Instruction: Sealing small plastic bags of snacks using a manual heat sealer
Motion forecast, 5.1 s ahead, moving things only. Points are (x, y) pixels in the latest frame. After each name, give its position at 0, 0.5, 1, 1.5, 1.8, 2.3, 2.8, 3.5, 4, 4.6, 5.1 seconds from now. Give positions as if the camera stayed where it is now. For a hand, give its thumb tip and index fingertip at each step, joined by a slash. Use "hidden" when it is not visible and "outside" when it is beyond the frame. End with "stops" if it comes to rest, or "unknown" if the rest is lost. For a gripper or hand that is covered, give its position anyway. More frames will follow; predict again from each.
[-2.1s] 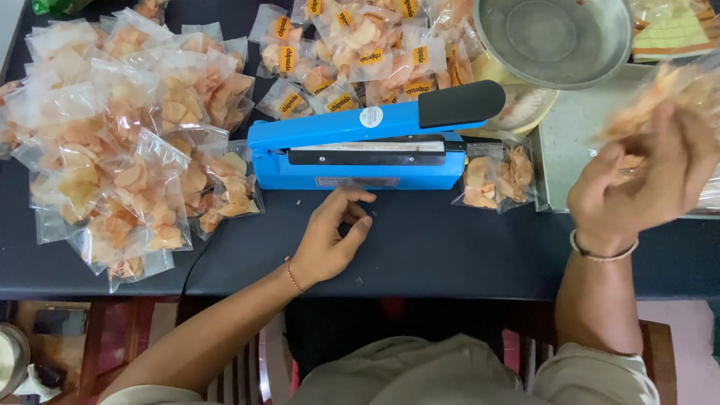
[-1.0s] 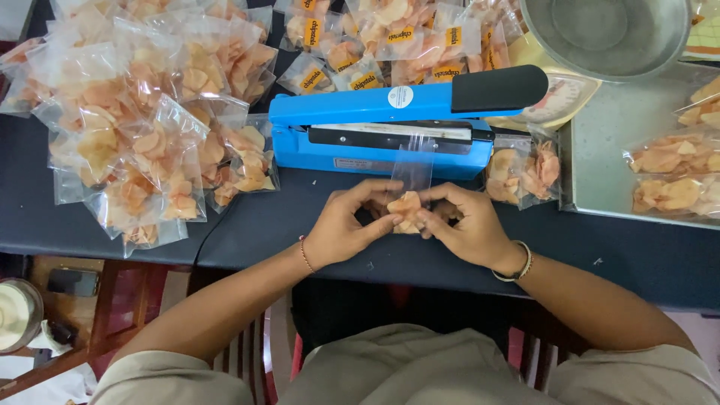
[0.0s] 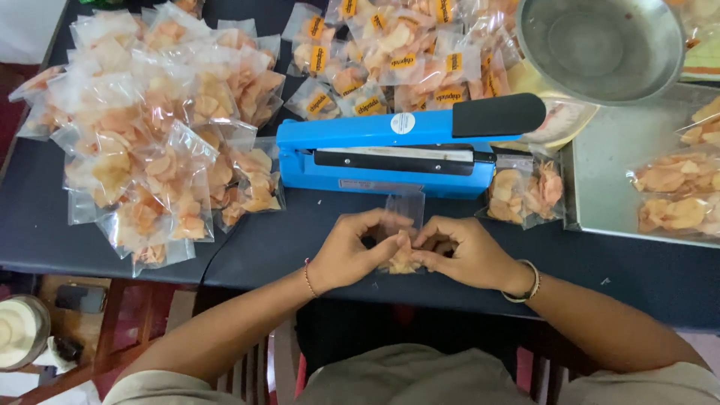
small clear bag of chips: (402, 236) (409, 244) (407, 236) (407, 234) (408, 230) (407, 226) (415, 226) (411, 236) (416, 233) stops
left hand: (404, 237)/(412, 222) (412, 241)/(412, 219) (398, 219)/(400, 212) (414, 257)/(401, 197) (411, 246)/(412, 223) (410, 241)/(408, 228) (415, 251)/(411, 214) (394, 226)/(401, 216) (392, 223)/(403, 213) (388, 220)/(401, 209) (384, 215)/(397, 206)
right hand: (411, 256)/(414, 247) (431, 226)/(429, 228) (436, 220)/(429, 223) (435, 221)/(429, 219) (441, 217)/(435, 219) (443, 214)/(445, 200) (439, 212)/(438, 197) (439, 222)/(439, 207) (437, 216)/(436, 204) (445, 211)/(441, 206) (452, 205)/(447, 205)

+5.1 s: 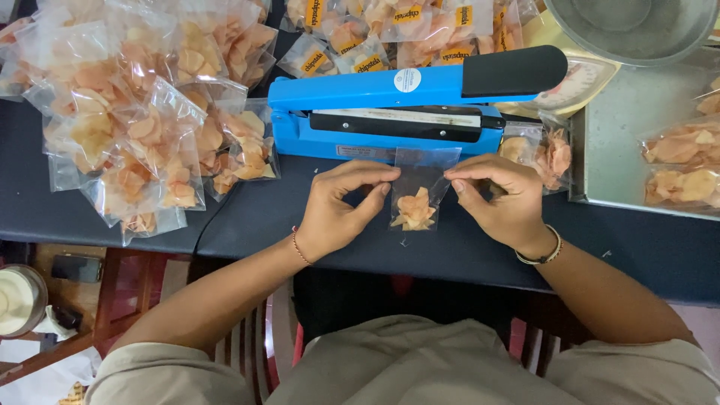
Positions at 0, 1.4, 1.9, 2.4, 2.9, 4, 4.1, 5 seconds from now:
small clear bag of chips: (417, 198) (412, 199) (411, 202) (410, 207) (408, 211) (418, 201) (417, 199) (398, 164)
left hand: (385, 183)/(399, 172) (393, 192)/(399, 176) (390, 188)/(396, 182) (389, 188)/(396, 180) (389, 187)/(383, 173) (413, 217)/(419, 181) (413, 216)/(418, 182) (398, 193)/(392, 132)
right hand: (457, 173)/(451, 172) (448, 189)/(448, 172) (449, 183)/(445, 180) (449, 184)/(447, 182) (445, 183)/(436, 182) (446, 183)/(447, 158) (446, 183)/(446, 158) (444, 197)/(433, 176)

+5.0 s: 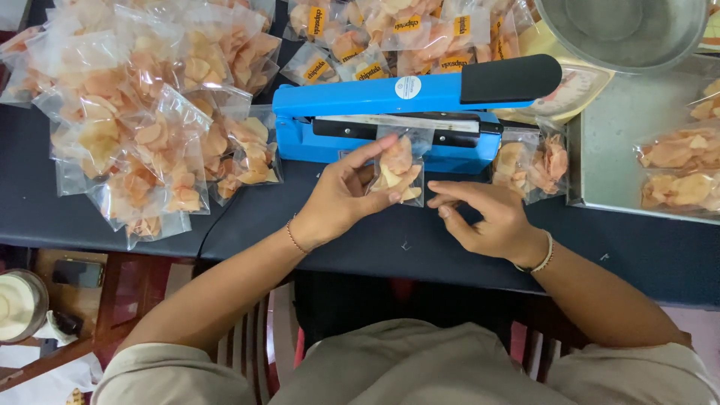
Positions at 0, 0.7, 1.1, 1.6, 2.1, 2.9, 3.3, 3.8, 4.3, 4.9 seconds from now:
blue heat sealer with black-handled lever: (398, 114) (390, 118) (388, 120) (388, 124) stops
left hand: (399, 197)/(394, 137) (401, 189)/(396, 134) (401, 188)/(396, 134) (403, 188)/(397, 132) (403, 189)/(403, 160) (402, 190)/(402, 163) (399, 192)/(399, 165) (390, 201)/(388, 160) (386, 189)/(374, 151) (398, 199)/(388, 161)
right hand: (445, 201)/(433, 180) (460, 46)/(460, 26) (448, 77)/(471, 98) (454, 75)/(480, 108) (450, 86)/(474, 112) (432, 92)/(442, 105) (430, 95)/(454, 118) (429, 95)/(461, 122) (430, 96)/(461, 119) (431, 94)/(465, 123)

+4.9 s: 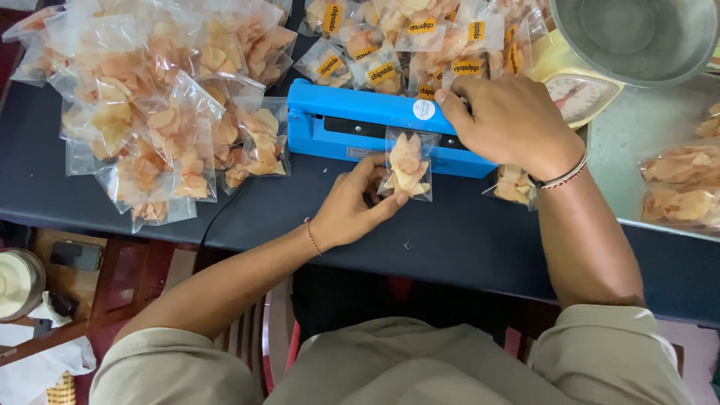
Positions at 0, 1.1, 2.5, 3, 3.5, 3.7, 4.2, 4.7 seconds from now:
blue heat sealer with black-handled lever: (397, 127) (397, 126) (408, 114) stops
left hand: (405, 197)/(397, 159) (402, 197)/(377, 137) (400, 201)/(388, 136) (407, 209)/(393, 134) (408, 210)/(395, 137) (400, 195)/(386, 134) (403, 201)/(396, 146) (403, 197)/(392, 144)
right hand: (443, 95)/(475, 126) (442, 103)/(453, 82) (420, 218)/(415, 169) (420, 237)/(441, 209) (419, 230)/(440, 200) (415, 228)/(423, 184) (417, 224)/(416, 175) (480, 92)/(493, 77)

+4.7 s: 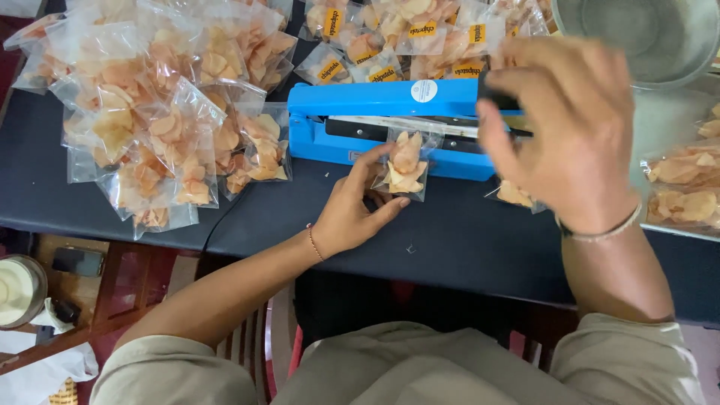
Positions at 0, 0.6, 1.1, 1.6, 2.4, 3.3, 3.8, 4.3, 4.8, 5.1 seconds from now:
blue heat sealer with black-handled lever: (407, 117) (402, 125) (401, 129) stops
left hand: (404, 201)/(393, 148) (406, 203)/(394, 149) (409, 205)/(394, 152) (407, 206)/(398, 155) (411, 204)/(410, 163) (409, 205)/(408, 168) (404, 198)/(392, 150) (405, 200)/(391, 151) (411, 212)/(393, 143) (411, 210)/(389, 143)
right hand: (482, 96)/(495, 82) (482, 72)/(505, 102) (464, 96)/(480, 105) (465, 96)/(468, 98) (464, 102)/(474, 125) (458, 105)/(466, 124) (449, 116)/(472, 132) (443, 138)/(473, 127) (442, 133)/(463, 120) (442, 134)/(457, 117)

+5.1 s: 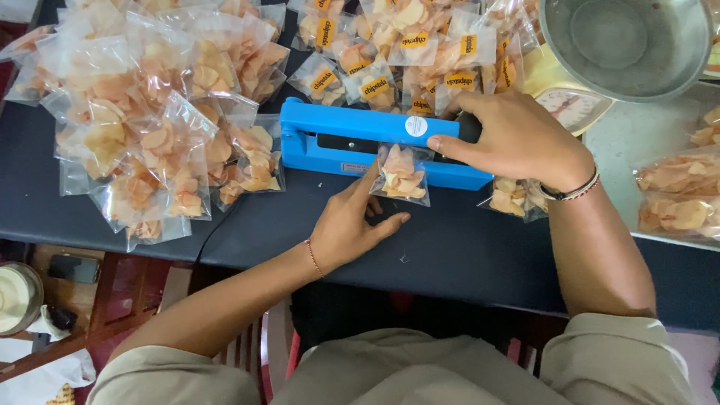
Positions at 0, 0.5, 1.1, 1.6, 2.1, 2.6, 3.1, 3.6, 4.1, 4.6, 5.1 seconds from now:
blue heat sealer with black-handled lever: (390, 142) (389, 140) (398, 132) (400, 130) (395, 128) (393, 135) stops
left hand: (404, 220)/(381, 153) (399, 219)/(371, 151) (395, 220)/(382, 146) (396, 219)/(379, 145) (395, 209)/(403, 174) (397, 215)/(403, 173) (398, 214)/(405, 175) (399, 211)/(381, 177) (398, 212)/(402, 170) (399, 220)/(404, 174) (396, 200)/(407, 167)
right hand: (433, 145)/(449, 127) (434, 140)/(443, 116) (515, 83)/(534, 61) (411, 238)/(403, 195) (467, 101)/(475, 80) (442, 144)/(450, 122) (452, 163)/(452, 131) (450, 166)/(447, 129) (452, 162)/(450, 132) (449, 165)/(446, 124) (465, 123)/(456, 91)

